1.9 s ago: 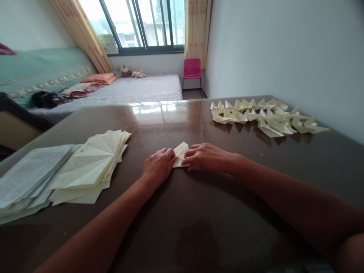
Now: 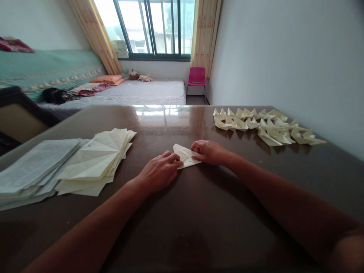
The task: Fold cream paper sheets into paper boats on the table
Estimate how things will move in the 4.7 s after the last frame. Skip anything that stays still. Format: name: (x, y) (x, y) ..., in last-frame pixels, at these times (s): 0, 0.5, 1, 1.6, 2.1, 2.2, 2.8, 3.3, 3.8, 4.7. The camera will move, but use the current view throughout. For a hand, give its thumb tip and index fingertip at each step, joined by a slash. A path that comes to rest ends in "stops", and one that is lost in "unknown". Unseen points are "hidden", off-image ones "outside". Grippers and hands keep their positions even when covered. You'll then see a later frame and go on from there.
folded cream paper sheet: (185, 156) (189, 159) (184, 158) (184, 164) stops
left hand: (178, 169)/(184, 167) (179, 169)/(188, 162) (189, 176)/(184, 165) (173, 178)/(181, 175) (177, 166)/(174, 171) (175, 164)/(172, 168) (174, 165)/(176, 161) (175, 173)/(180, 164) (176, 173)/(182, 165) (166, 173)/(167, 176)
right hand: (193, 158)/(193, 152) (197, 165)/(192, 160) (192, 166)/(186, 168) (195, 165)/(188, 160) (191, 159)/(188, 162) (189, 157)/(188, 159) (188, 155)/(189, 155) (188, 155)/(189, 154) (189, 154)/(188, 154) (195, 156)/(193, 157)

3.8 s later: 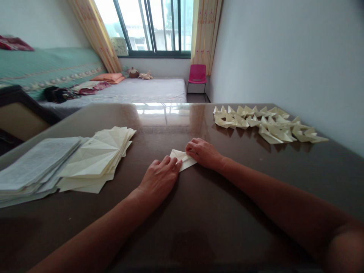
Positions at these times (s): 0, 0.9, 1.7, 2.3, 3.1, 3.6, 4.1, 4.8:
folded cream paper sheet: (181, 161) (181, 161) (187, 176) (179, 153) (182, 156) stops
left hand: (176, 171)/(182, 163) (165, 171)/(166, 174) (178, 158)/(178, 156) (178, 153)/(172, 152) (173, 163)/(174, 165) (172, 154)/(170, 157) (173, 154)/(171, 154) (177, 165)/(188, 159)
right hand: (188, 152)/(187, 152) (194, 154)/(193, 155) (186, 158)/(184, 158) (181, 154)/(184, 149) (194, 160)/(191, 161) (194, 154)/(195, 155) (195, 155)/(193, 152) (193, 162)/(189, 161)

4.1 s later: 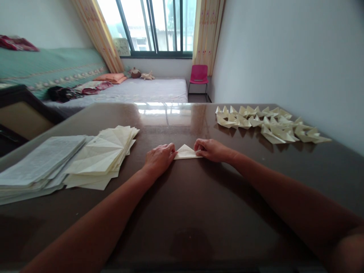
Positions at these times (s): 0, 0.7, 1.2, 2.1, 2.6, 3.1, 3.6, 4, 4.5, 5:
folded cream paper sheet: (185, 153) (186, 152) (187, 152) (187, 156) (187, 155) (187, 156) (185, 155) (186, 156) (185, 156) (178, 159)
left hand: (177, 152)/(174, 153) (181, 163)/(191, 157) (179, 163)/(185, 160) (182, 158)/(190, 148) (185, 159)/(188, 151) (186, 162)/(190, 162) (188, 160)/(188, 161) (184, 158)/(189, 152) (184, 157)/(186, 148) (186, 164)/(177, 152)
right hand: (198, 154)/(196, 151) (196, 160)/(192, 160) (202, 153)/(204, 156) (194, 161)/(194, 156) (194, 160)/(194, 155) (198, 156)/(196, 153) (195, 153)/(194, 155) (193, 155)/(191, 152) (192, 157)/(193, 156) (191, 158)/(192, 157)

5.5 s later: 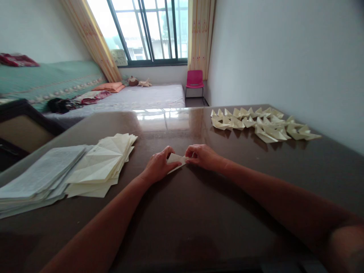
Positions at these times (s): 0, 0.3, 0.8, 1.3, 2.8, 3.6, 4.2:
folded cream paper sheet: (176, 162) (175, 159) (176, 161) (181, 149) (177, 159) stops
left hand: (179, 163)/(173, 157) (178, 161)/(171, 157) (179, 163)/(173, 158) (168, 149)/(166, 149) (171, 159)/(166, 166) (170, 164)/(164, 168) (167, 168)/(169, 171)
right hand: (188, 161)/(187, 159) (187, 159)/(185, 155) (185, 161)/(183, 161) (193, 152)/(194, 153) (186, 164)/(184, 165) (182, 166)/(181, 166) (182, 168)/(178, 168)

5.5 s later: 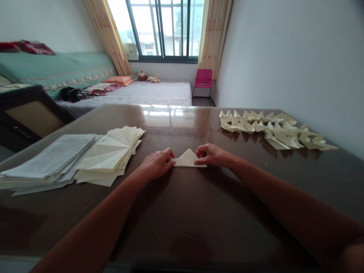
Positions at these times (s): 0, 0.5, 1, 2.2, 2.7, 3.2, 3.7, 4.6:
folded cream paper sheet: (188, 159) (186, 152) (186, 149) (185, 148) (187, 160) stops
left hand: (174, 162)/(173, 159) (176, 151)/(174, 157) (175, 148)/(175, 150) (175, 145)/(168, 156) (183, 153)/(174, 164) (189, 160)/(185, 157) (187, 158)/(189, 149) (182, 165)/(185, 169)
right hand: (195, 165)/(197, 159) (194, 158)/(199, 154) (193, 155)/(198, 151) (194, 155)/(194, 153) (189, 171)/(182, 151) (188, 166)/(183, 155) (193, 156)/(187, 148) (203, 159)/(197, 161)

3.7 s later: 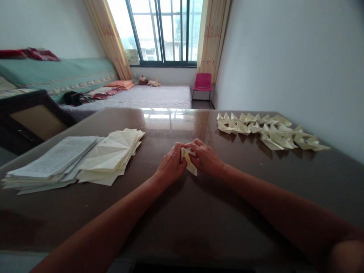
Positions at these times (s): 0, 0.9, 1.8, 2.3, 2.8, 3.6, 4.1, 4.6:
left hand: (185, 158)/(186, 150) (180, 165)/(183, 169) (182, 166)/(184, 169) (184, 166)/(190, 163) (184, 168)/(187, 171) (184, 172)/(185, 168) (183, 170)/(186, 169) (180, 161)/(184, 161)
right hand: (190, 156)/(185, 149) (201, 159)/(195, 162) (191, 155)/(186, 156) (193, 151)/(188, 152) (194, 164)/(186, 159) (196, 173)/(188, 172) (193, 168)/(191, 170) (192, 159)/(192, 163)

